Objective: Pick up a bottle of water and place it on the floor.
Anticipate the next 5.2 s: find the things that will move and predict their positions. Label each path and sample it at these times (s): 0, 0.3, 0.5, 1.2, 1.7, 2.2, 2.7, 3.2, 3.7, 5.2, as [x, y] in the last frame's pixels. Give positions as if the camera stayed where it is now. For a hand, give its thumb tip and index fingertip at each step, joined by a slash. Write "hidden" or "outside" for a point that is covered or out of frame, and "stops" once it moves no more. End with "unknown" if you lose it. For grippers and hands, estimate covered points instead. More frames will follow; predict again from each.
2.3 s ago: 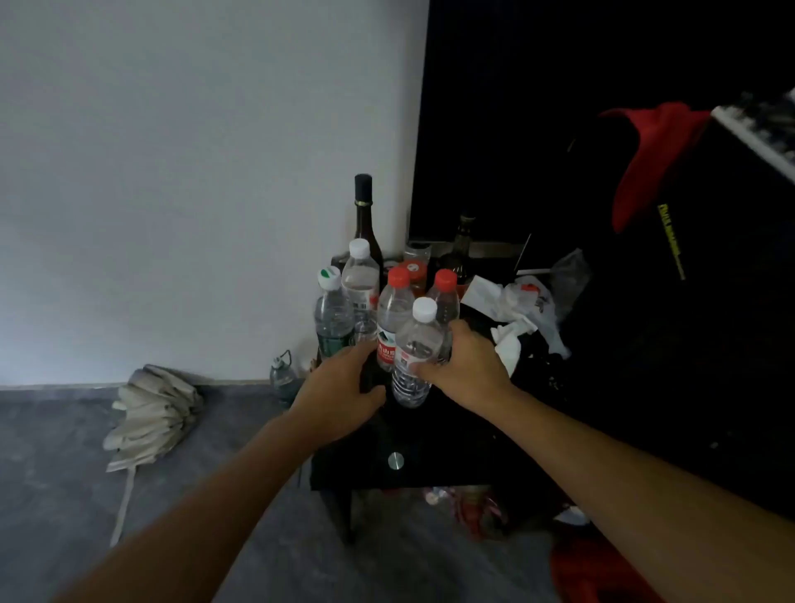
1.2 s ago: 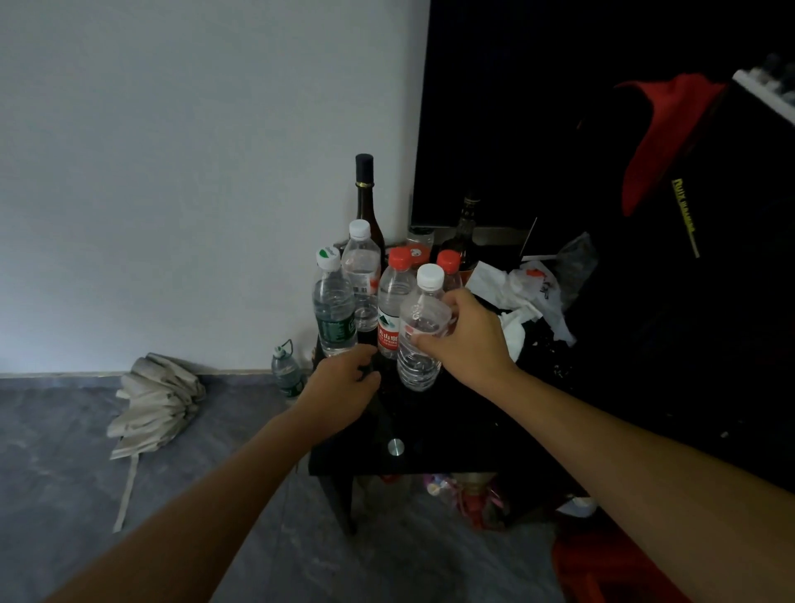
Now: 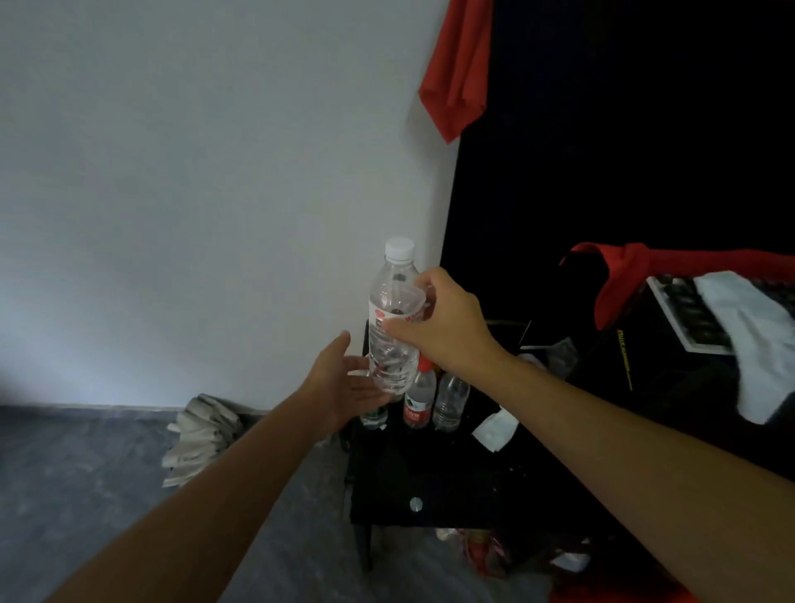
white-capped clear water bottle: [396, 318] [341, 317] [287, 326] outside hidden hidden hidden hidden hidden hidden
left hand: [354, 335]/[382, 367] [307, 336]/[338, 369] [264, 345]/[298, 376] outside/[53, 481] outside unknown
right hand: [378, 322]/[408, 293] [319, 319]/[357, 286] [269, 330]/[310, 290] outside outside unknown

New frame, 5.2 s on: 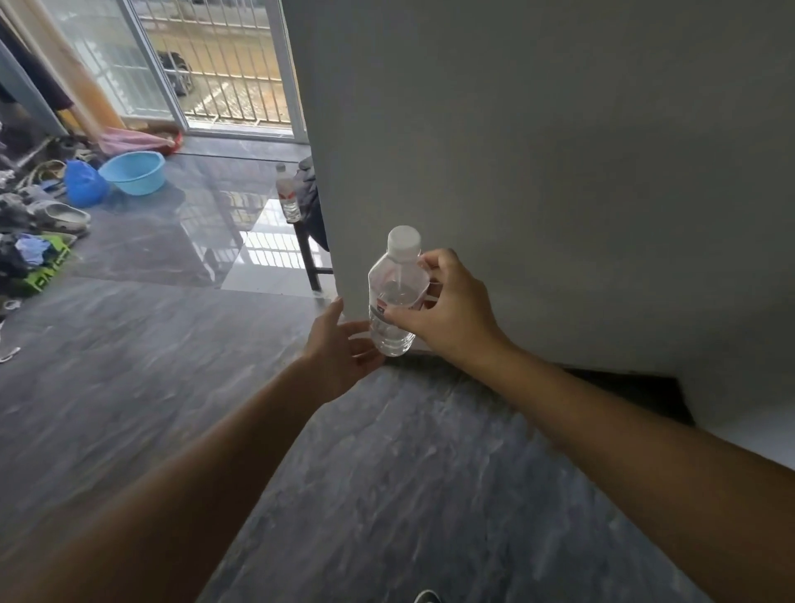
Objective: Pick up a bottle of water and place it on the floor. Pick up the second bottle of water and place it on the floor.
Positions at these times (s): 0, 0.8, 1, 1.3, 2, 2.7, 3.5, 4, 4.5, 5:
white-capped clear water bottle: [396, 296] [382, 358] [378, 378] [377, 409] [377, 426] [379, 430] stops
left hand: [350, 297]/[383, 328] [362, 354]/[380, 371] [362, 374]/[378, 390] [365, 402]/[376, 418] [367, 417]/[375, 434] [370, 416]/[375, 432] [364, 347]/[367, 354] [362, 250]/[359, 277] [394, 92]/[381, 163] [453, 3]/[431, 102]
right hand: [374, 308]/[414, 264] [377, 366]/[394, 346] [373, 385]/[387, 369] [373, 416]/[387, 399] [375, 435]/[387, 420] [374, 439]/[388, 412] [396, 359]/[403, 373] [418, 254]/[407, 281] [473, 109]/[449, 167] [544, 23]/[509, 109]

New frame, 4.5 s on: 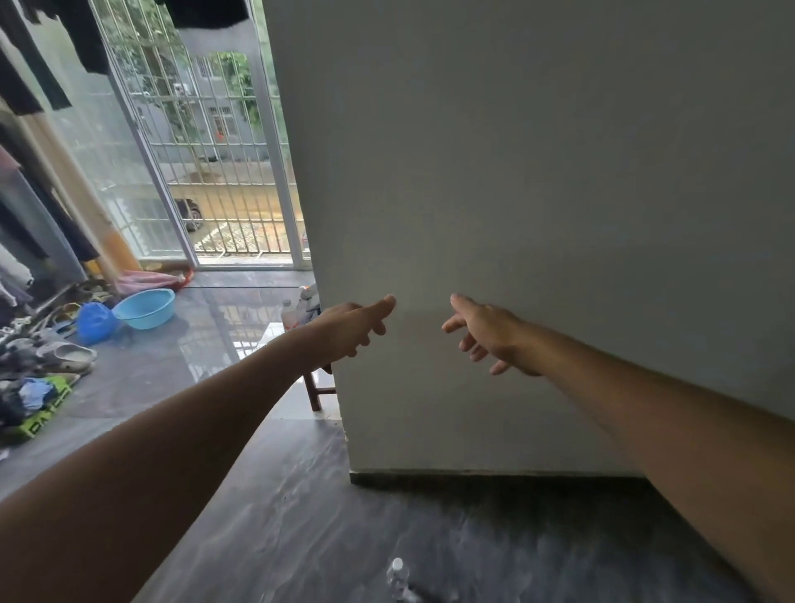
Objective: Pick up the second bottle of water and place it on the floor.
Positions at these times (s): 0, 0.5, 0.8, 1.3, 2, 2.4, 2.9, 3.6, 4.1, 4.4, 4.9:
left hand: [397, 295]/[388, 334] [434, 255]/[424, 300] [463, 266]/[447, 312] [748, 363]/[672, 402] unknown
right hand: [454, 294]/[440, 329] [494, 260]/[480, 303] [543, 285]/[525, 328] outside unknown

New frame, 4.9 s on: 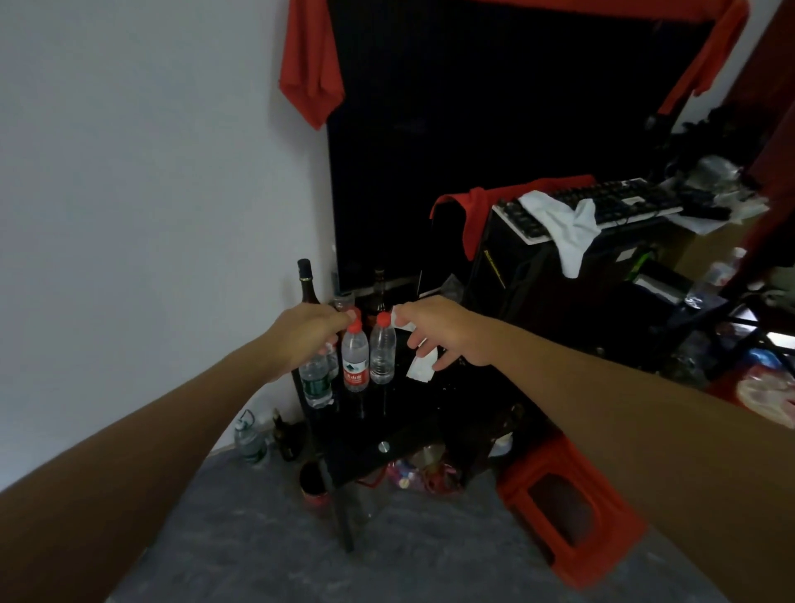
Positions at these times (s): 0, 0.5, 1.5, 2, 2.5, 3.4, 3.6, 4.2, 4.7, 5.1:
red-capped unlabeled clear water bottle: [383, 349] [383, 349] [384, 345] [386, 343] [388, 304] [351, 214] [329, 214] [236, 235] [80, 291] outside
left hand: [353, 310]/[351, 328] [366, 303]/[368, 317] [375, 358]/[377, 366] [373, 354]/[374, 364] [363, 320]/[367, 333] [323, 237]/[350, 265] [299, 238]/[329, 266] [207, 263]/[241, 292] [40, 339]/[116, 363] outside
right hand: [396, 310]/[396, 326] [387, 304]/[388, 316] [374, 352]/[383, 329] [377, 349]/[389, 335] [377, 308]/[393, 292] [340, 213]/[353, 197] [316, 214]/[331, 197] [217, 233]/[231, 209] [44, 293]/[56, 251] outside

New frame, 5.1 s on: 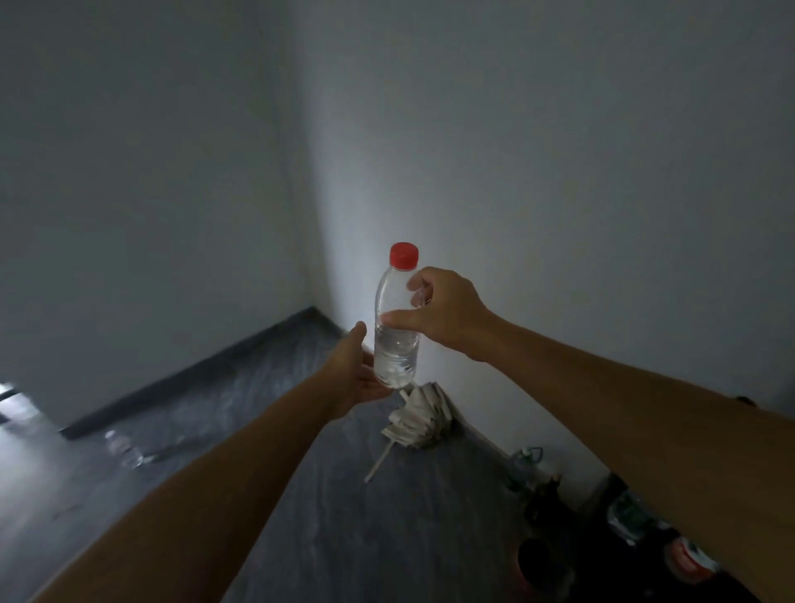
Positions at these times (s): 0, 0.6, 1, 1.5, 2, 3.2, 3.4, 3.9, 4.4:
red-capped unlabeled clear water bottle: [397, 318] [121, 324] outside outside outside outside outside outside outside
left hand: [365, 324]/[386, 361] [141, 343]/[182, 370] [27, 346]/[84, 375] outside outside outside outside outside outside
right hand: [381, 311]/[405, 284] [134, 329]/[170, 302] [15, 326]/[50, 295] outside outside outside outside outside outside

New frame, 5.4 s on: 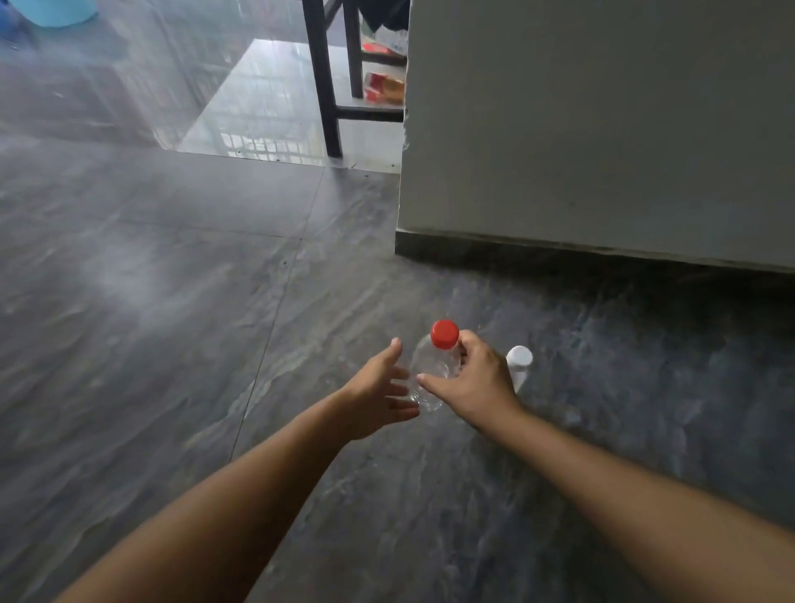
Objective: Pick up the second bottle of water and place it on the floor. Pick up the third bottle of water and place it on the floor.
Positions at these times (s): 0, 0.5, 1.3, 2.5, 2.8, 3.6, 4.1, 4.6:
red-capped unlabeled clear water bottle: [435, 367] [431, 371] [448, 377] [448, 377] [448, 377] hidden hidden hidden

